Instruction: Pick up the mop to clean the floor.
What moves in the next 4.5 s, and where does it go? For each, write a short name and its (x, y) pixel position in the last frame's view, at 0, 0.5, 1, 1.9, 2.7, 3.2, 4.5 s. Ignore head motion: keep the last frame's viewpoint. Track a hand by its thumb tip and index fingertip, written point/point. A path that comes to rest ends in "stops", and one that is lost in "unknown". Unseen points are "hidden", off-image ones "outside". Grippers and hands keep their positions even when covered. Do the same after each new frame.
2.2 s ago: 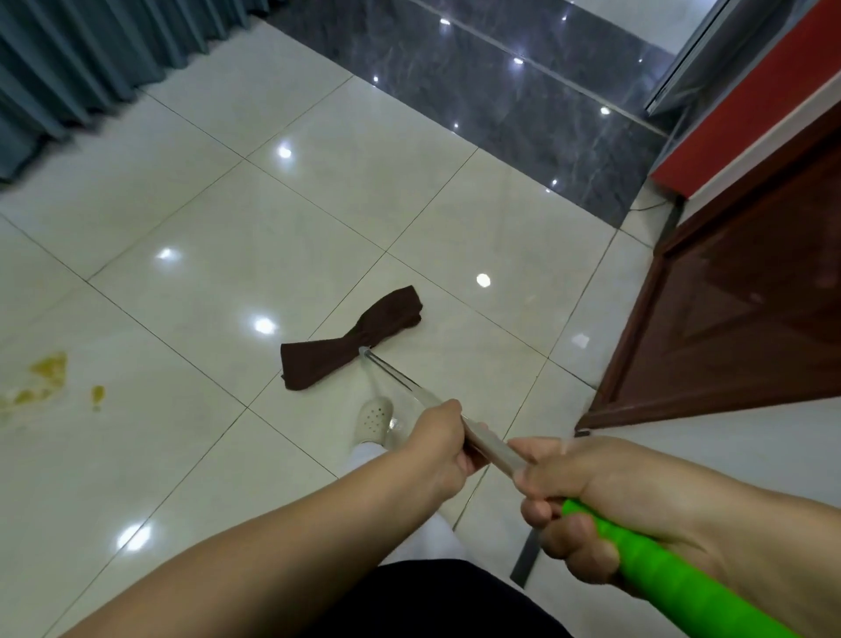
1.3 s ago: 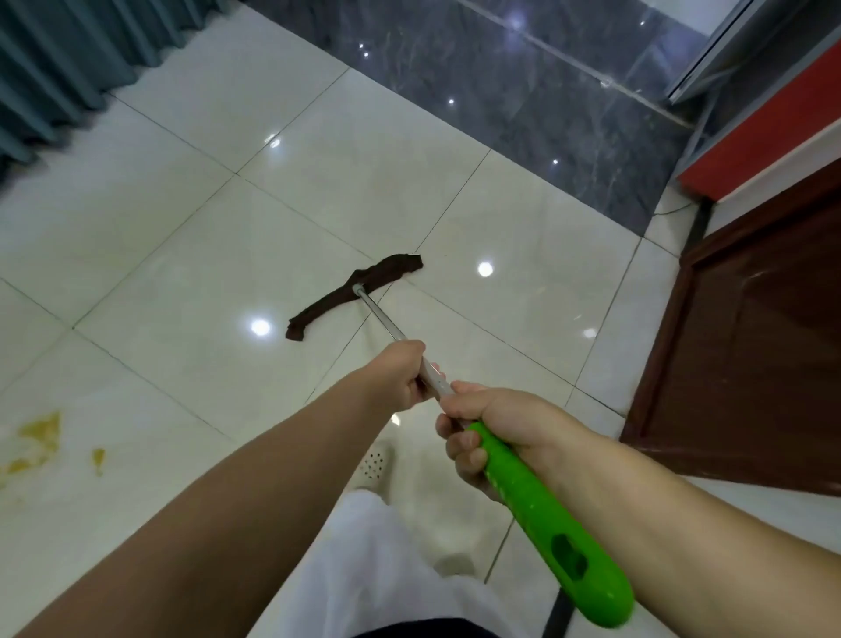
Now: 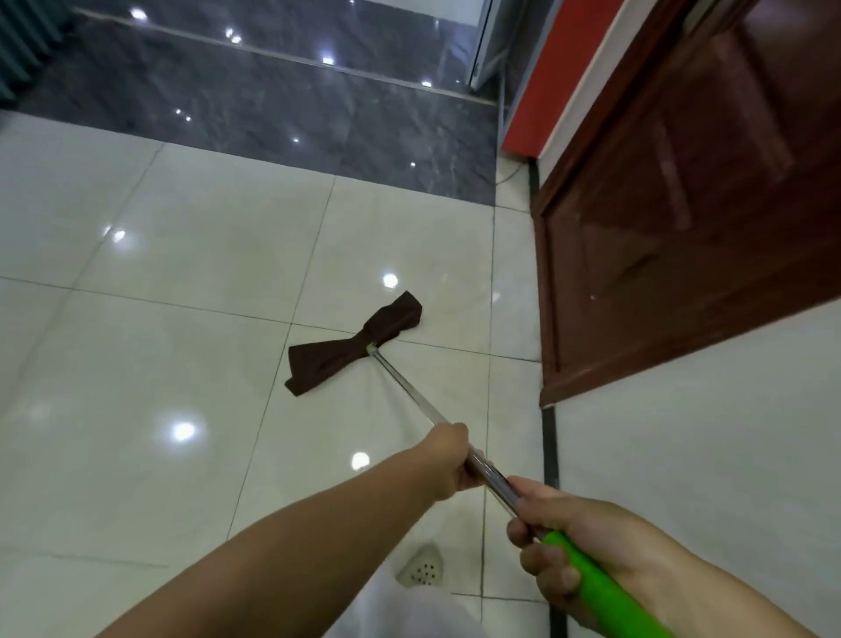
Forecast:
mop with green grip and brown cloth head: (435, 416) (473, 387) (432, 243) (480, 138) (457, 104) (311, 81) outside
left hand: (462, 434)/(471, 446) (487, 404)/(497, 412) (447, 268)/(451, 276) (492, 172)/(501, 171) (471, 123)/(476, 117) (328, 103)/(333, 96) (367, 11)/(373, 0)
right hand: (506, 509)/(487, 475) (537, 463)/(518, 442) (479, 281)/(464, 264) (542, 139)/(526, 137) (532, 74)/(504, 85) (374, 39)/(360, 56) outside

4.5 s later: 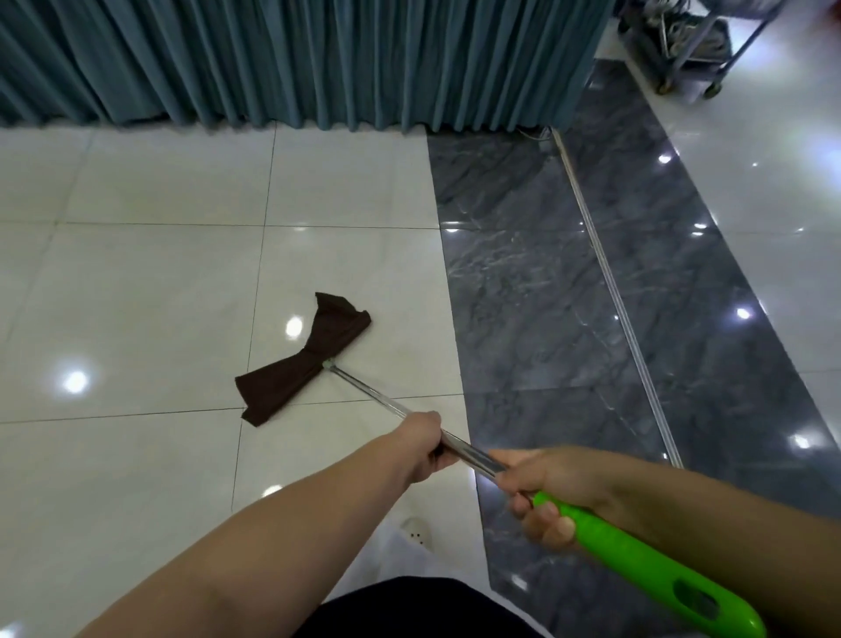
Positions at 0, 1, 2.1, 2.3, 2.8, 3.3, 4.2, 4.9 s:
mop with green grip and brown cloth head: (401, 410) (326, 289) (464, 330) (487, 343) (386, 377) (140, 390) outside outside
left hand: (436, 423)/(445, 430) (371, 306)/(377, 299) (484, 338)/(494, 332) (504, 341)/(506, 334) (392, 369)/(403, 371) (177, 389)/(190, 385) outside outside
right hand: (496, 491)/(466, 472) (412, 300)/(387, 298) (578, 325)/(542, 320) (605, 318)/(574, 316) (473, 370)/(457, 362) (188, 407)/(166, 396) outside outside

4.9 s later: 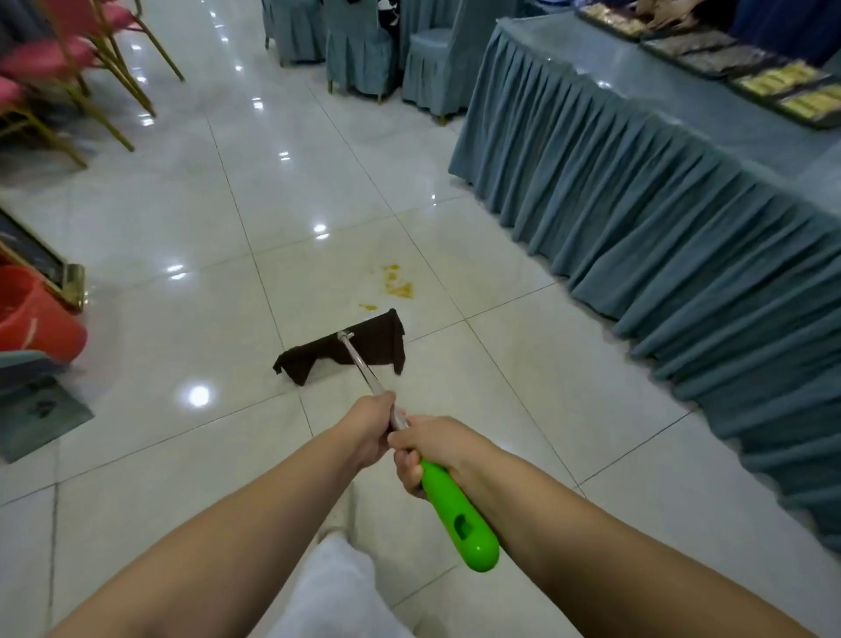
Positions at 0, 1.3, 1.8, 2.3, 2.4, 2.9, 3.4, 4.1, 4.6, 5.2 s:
mop with green grip and brown cloth head: (376, 387) (351, 233) (393, 184) (424, 171) (431, 171) (448, 180) (416, 161) (379, 116) (404, 121) (493, 135)
left hand: (391, 395)/(403, 410) (373, 259)/(372, 260) (405, 214)/(409, 215) (433, 204)/(437, 200) (441, 205)/(443, 201) (466, 214)/(467, 209) (427, 188)/(430, 187) (387, 135)/(393, 136) (413, 141)/(417, 146) (503, 153)/(503, 148)
right hand: (393, 448)/(390, 433) (349, 252)/(344, 246) (398, 194)/(398, 185) (436, 174)/(438, 169) (444, 171)/(448, 164) (480, 178)/(476, 167) (440, 157)/(429, 154) (397, 111)/(392, 114) (432, 116)/(419, 111) (542, 113)/(528, 120)

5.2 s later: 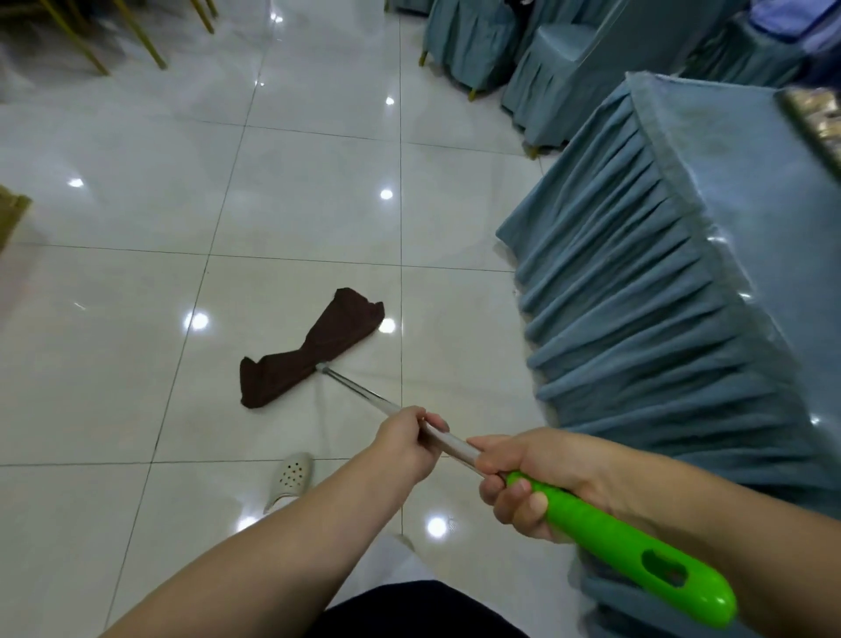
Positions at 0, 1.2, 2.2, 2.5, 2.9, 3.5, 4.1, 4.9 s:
mop with green grip and brown cloth head: (390, 409) (196, 230) (165, 302) (206, 400) (242, 507) (97, 433) outside (12, 358)
left hand: (428, 417)/(425, 415) (238, 252)/(237, 247) (203, 323)/(208, 321) (247, 404)/(262, 404) (303, 493)/(308, 491) (180, 428)/(181, 423) (18, 352)/(33, 349) (94, 372)/(112, 369)
right hand: (473, 468)/(453, 444) (238, 248)/(232, 238) (200, 340)/(179, 324) (263, 443)/(238, 425) (335, 561)/(304, 539) (157, 469)/(130, 452) outside outside

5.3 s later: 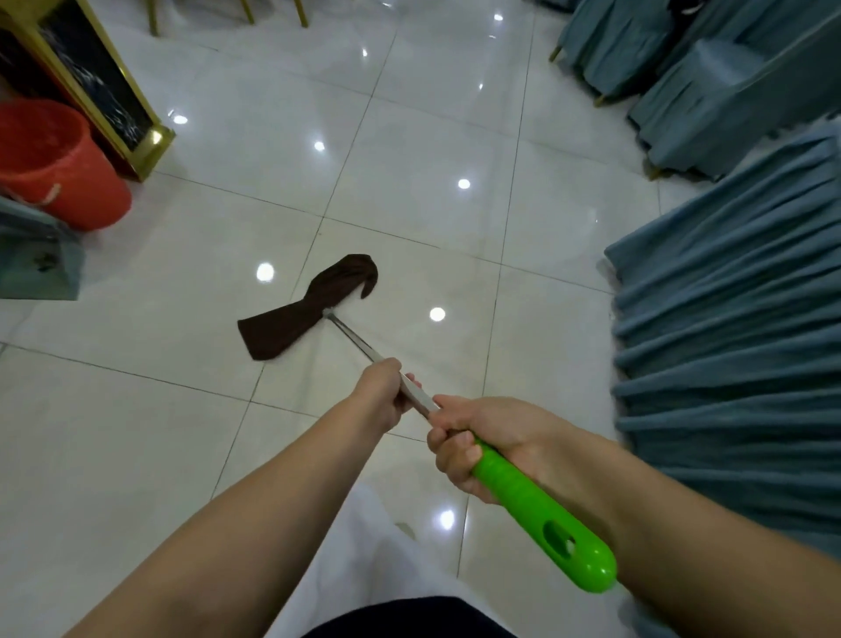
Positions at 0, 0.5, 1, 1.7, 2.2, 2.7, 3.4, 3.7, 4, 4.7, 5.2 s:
mop with green grip and brown cloth head: (374, 357) (321, 246) (261, 127) (260, 179) (310, 325) (407, 400) (452, 454) (352, 583) outside outside outside
left hand: (398, 368)/(402, 368) (345, 272)/(351, 280) (287, 163)/(295, 171) (283, 209)/(291, 216) (332, 335)/(339, 337) (426, 397)/(435, 398) (483, 447)/(489, 447) (406, 545)/(412, 547) outside outside outside
right hand: (429, 425)/(423, 404) (356, 288)/(352, 264) (283, 142)/(279, 125) (286, 202)/(282, 183) (380, 361)/(370, 349) (521, 439)/(499, 418) (561, 552)/(546, 532) outside outside outside outside

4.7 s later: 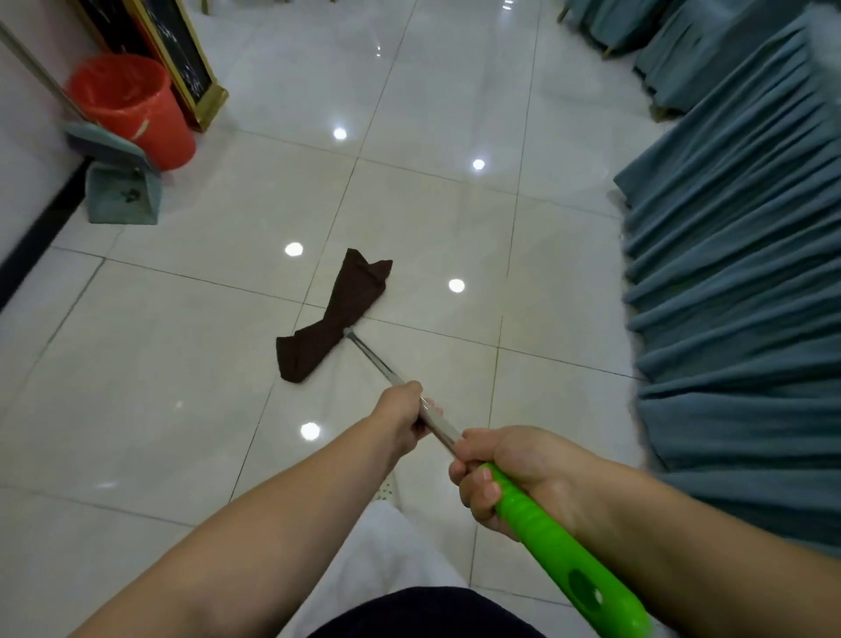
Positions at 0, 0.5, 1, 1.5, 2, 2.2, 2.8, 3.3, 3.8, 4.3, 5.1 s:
mop with green grip and brown cloth head: (396, 380) (556, 522) outside outside (692, 567) (689, 500) (649, 264) (678, 215) (698, 194) (693, 128) (537, 25)
left hand: (419, 390)/(427, 397) (556, 511)/(567, 531) (673, 614)/outside (691, 624)/outside (673, 552)/(685, 577) (669, 499)/(682, 520) (633, 297)/(639, 303) (671, 266)/(682, 266) (717, 231)/(735, 227) (705, 152)/(719, 147) (551, 51)/(552, 49)
right hand: (455, 461)/(459, 458) outside outside outside outside (756, 591)/(788, 607) (681, 298)/(700, 295) (763, 220)/(759, 229) (801, 214)/(776, 204) (778, 132)/(748, 136) (603, 10)/(577, 14)

